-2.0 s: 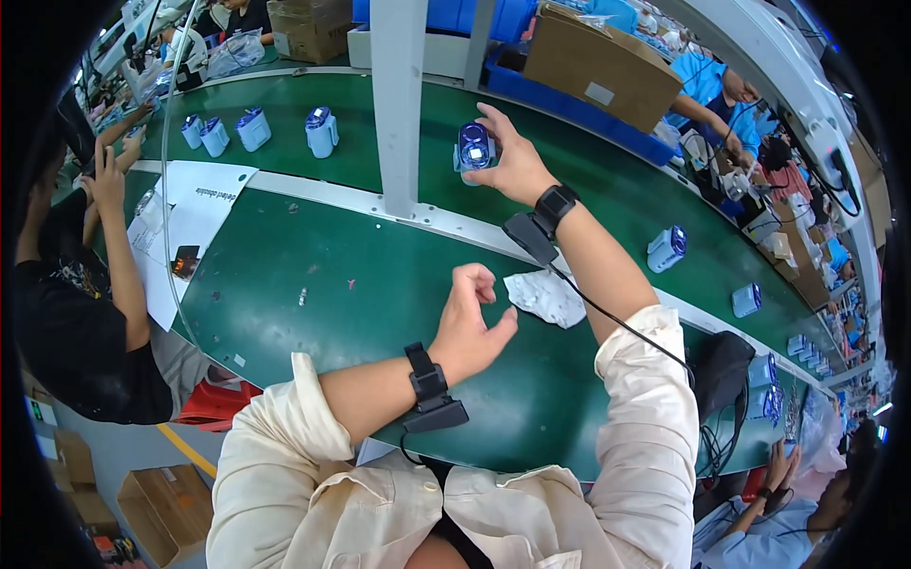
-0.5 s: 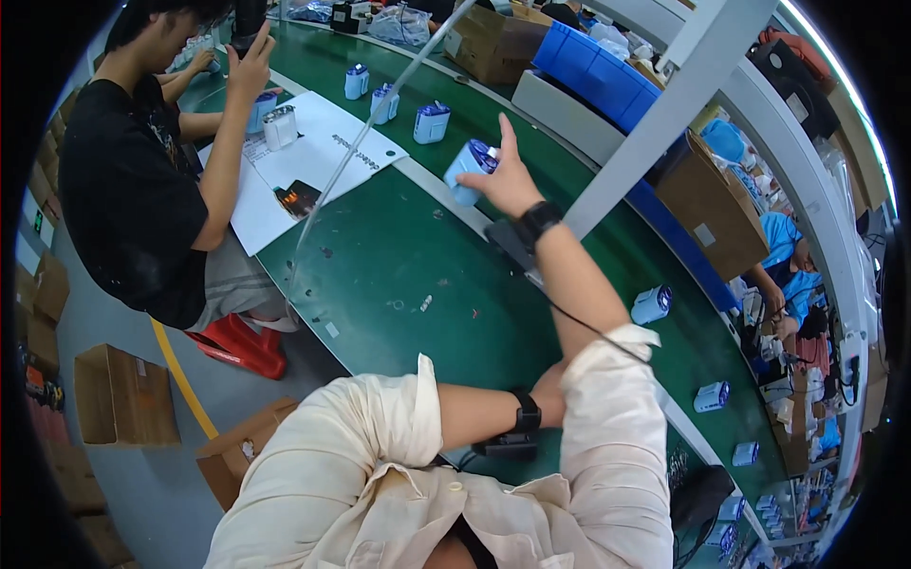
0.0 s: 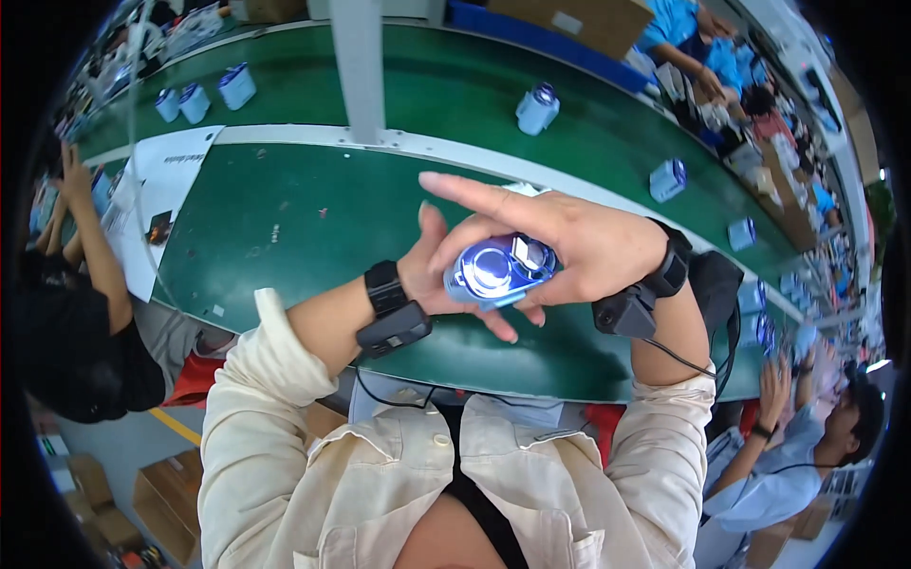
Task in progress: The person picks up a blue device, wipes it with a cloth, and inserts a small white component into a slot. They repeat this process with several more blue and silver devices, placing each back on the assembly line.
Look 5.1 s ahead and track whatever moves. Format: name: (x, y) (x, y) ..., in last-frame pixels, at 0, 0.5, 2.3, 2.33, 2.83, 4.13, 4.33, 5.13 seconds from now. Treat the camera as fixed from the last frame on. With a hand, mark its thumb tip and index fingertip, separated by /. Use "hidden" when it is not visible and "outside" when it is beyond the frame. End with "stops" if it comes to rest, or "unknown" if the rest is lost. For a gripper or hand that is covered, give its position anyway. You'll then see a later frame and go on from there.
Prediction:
light blue device with purple top: (498, 270) (515, 273) (519, 352) (518, 353) (520, 339) (517, 321) stops
left hand: (457, 241)/(537, 238) (496, 288)/(524, 241) (508, 387)/(533, 320) (504, 391)/(531, 325) (501, 393)/(529, 326) (504, 371)/(524, 301) stops
right hand: (521, 314)/(428, 188) (565, 301)/(557, 253) (571, 341)/(559, 324) (568, 342)/(556, 324) (551, 327)/(555, 310) (543, 323)/(541, 289) (546, 328)/(546, 293) (522, 320)/(501, 266)

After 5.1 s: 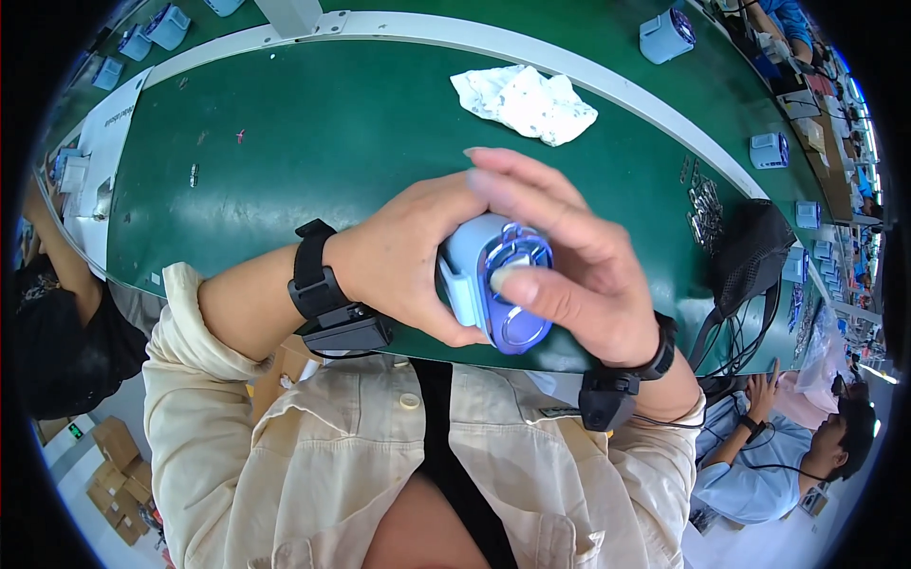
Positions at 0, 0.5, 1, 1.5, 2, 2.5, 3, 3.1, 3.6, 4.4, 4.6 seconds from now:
light blue device with purple top: (497, 282) (492, 276) (500, 258) (485, 187) outside outside stops
light blue device with purple top: (223, 4) (223, 4) (223, 4) (223, 4) (223, 4) (223, 4) outside outside (499, 209) (503, 201) (509, 201)
left hand: (482, 336)/(512, 237) (479, 331)/(537, 231) (482, 317)/(528, 212) (489, 263)/(483, 75) (527, 186)/(470, 49) (521, 151)/(462, 73) (515, 148)/(460, 80) (507, 145)/(453, 81) (417, 264)/(550, 161) (508, 263)/(487, 138) (512, 267)/(491, 138)
right hand: (500, 297)/(471, 197) (519, 275)/(460, 208) (517, 262)/(464, 209) (482, 277)/(492, 74) (611, 8)/outside outside outside outside (560, 280)/(415, 22) (555, 214)/(535, 156) (553, 221)/(539, 175)

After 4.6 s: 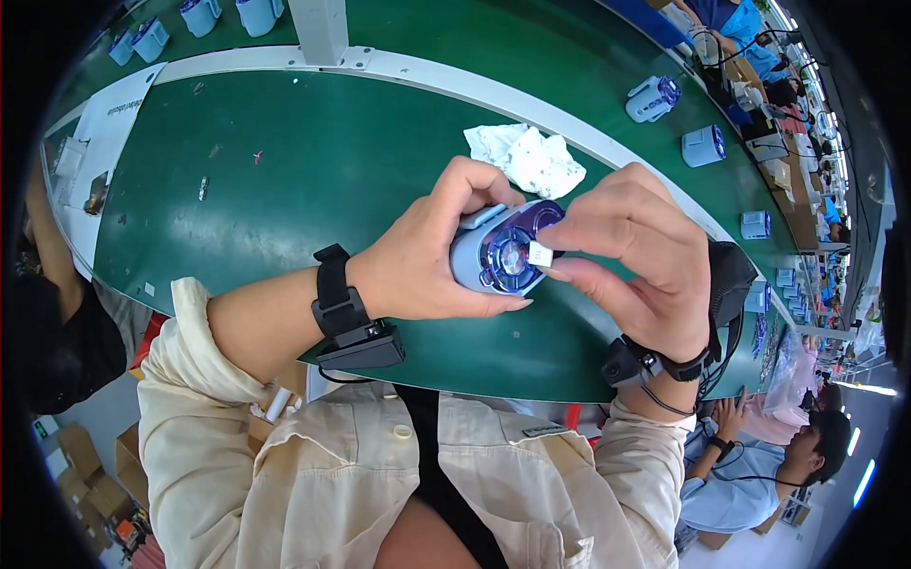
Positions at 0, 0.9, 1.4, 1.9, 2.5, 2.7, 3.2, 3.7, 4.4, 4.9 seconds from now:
light blue device with purple top: (505, 249) (497, 228) (494, 223) (490, 209) (496, 225) (497, 223) (436, 180) (497, 393) (447, 382) (455, 396)
left hand: (516, 308)/(509, 196) (506, 275)/(487, 177) (506, 269)/(473, 170) (502, 245)/(469, 163) (512, 273)/(481, 170) (514, 278)/(487, 171) (483, 230)/(430, 116) (474, 418)/(497, 256) (469, 393)/(455, 320) (475, 419)/(467, 343)
right hand: (560, 271)/(557, 235) (542, 241)/(558, 242) (531, 240)/(555, 251) (549, 243)/(551, 229) (560, 240)/(543, 205) (557, 232)/(541, 201) (479, 257)/(529, 131) (506, 384)/(458, 313) (497, 387)/(494, 368) (500, 406)/(496, 392)

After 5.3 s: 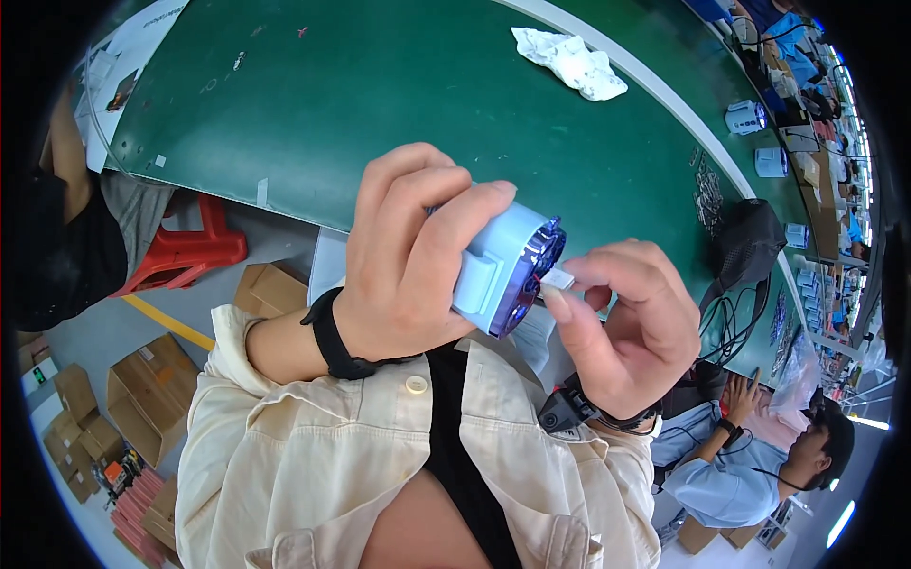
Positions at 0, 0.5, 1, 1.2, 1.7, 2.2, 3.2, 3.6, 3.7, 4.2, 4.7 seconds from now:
light blue device with purple top: (505, 267) (515, 300) (529, 298) (526, 297) (533, 323) (541, 303) (568, 303) (575, 306) (586, 308) (613, 317) (610, 320)
left hand: (495, 242)/(506, 183) (521, 334)/(538, 230) (526, 314)/(544, 217) (526, 322)/(540, 222) (517, 367)/(554, 268) (524, 340)/(549, 246) (539, 330)/(558, 234) (536, 311)/(559, 225) (535, 302)/(562, 224) (534, 290)/(546, 209) (539, 305)/(540, 217)
right hand: (547, 307)/(573, 262) (568, 315)/(580, 277) (552, 330)/(581, 300) (578, 343)/(604, 301) (596, 353)/(587, 329) (577, 294)/(585, 288) (577, 293)/(590, 278) (563, 299)/(587, 281) (565, 301)/(592, 265) (570, 302)/(565, 229) (556, 319)/(557, 236)

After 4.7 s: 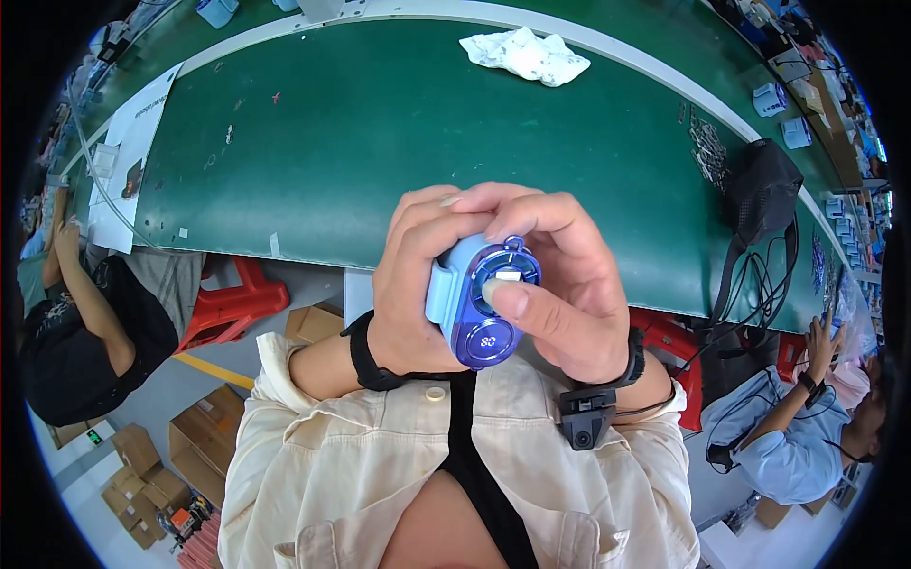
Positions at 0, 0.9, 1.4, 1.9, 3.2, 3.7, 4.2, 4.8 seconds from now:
light blue device with purple top: (483, 300) (479, 260) (478, 267) (478, 224) hidden (742, 61) stops
light blue device with purple top: hidden hidden hidden outside outside (505, 36) (433, 268) (459, 264)
left hand: (519, 301)/(482, 215) (524, 289)/(488, 188) (520, 286)/(479, 187) (525, 261)/(477, 158) (455, 205)/(395, 133) (452, 210)/(396, 119) (484, 333)/(467, 183) (502, 282)/(435, 189)
right hand: (501, 310)/(489, 229) (508, 230)/(492, 179) (493, 256)/(459, 201) (493, 200)/(463, 156) outside (543, 55)/outside (533, 285)/(494, 228) (509, 226)/(514, 218)

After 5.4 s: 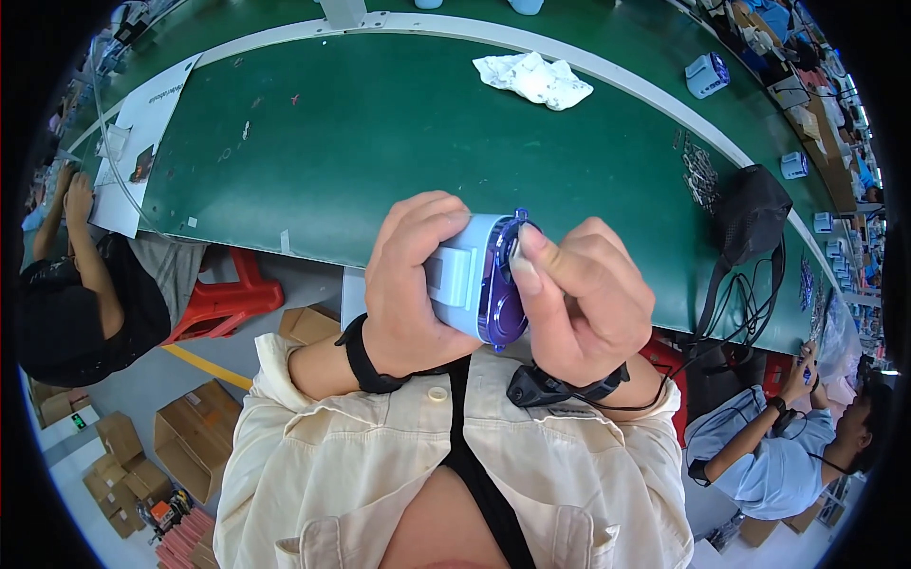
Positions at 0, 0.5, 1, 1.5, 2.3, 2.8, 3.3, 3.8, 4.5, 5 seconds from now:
light blue device with purple top: (481, 277) (472, 286) (478, 295) (473, 281) (666, 42) (679, 47) stops
light blue device with purple top: (525, 6) (525, 6) (525, 6) (525, 6) (525, 6) outside (479, 247) (477, 256) (455, 251) (468, 271)
left hand: (507, 286)/(460, 212) (514, 298)/(452, 222) (507, 295)/(443, 231) (506, 291)/(434, 224) (476, 217)/(408, 137) (462, 213)/(410, 140) (487, 314)/(486, 165) (499, 285)/(458, 172) (480, 245)/(421, 175) (487, 255)/(437, 192)
right hand: (514, 262)/(523, 235) (522, 297)/(517, 224) (496, 280)/(443, 208) (503, 262)/(446, 208) (680, 34)/(669, 27) (583, 15)/outside (523, 273)/(451, 140) (504, 238)/(513, 222) (497, 241)/(494, 192) (502, 229)/(433, 176)

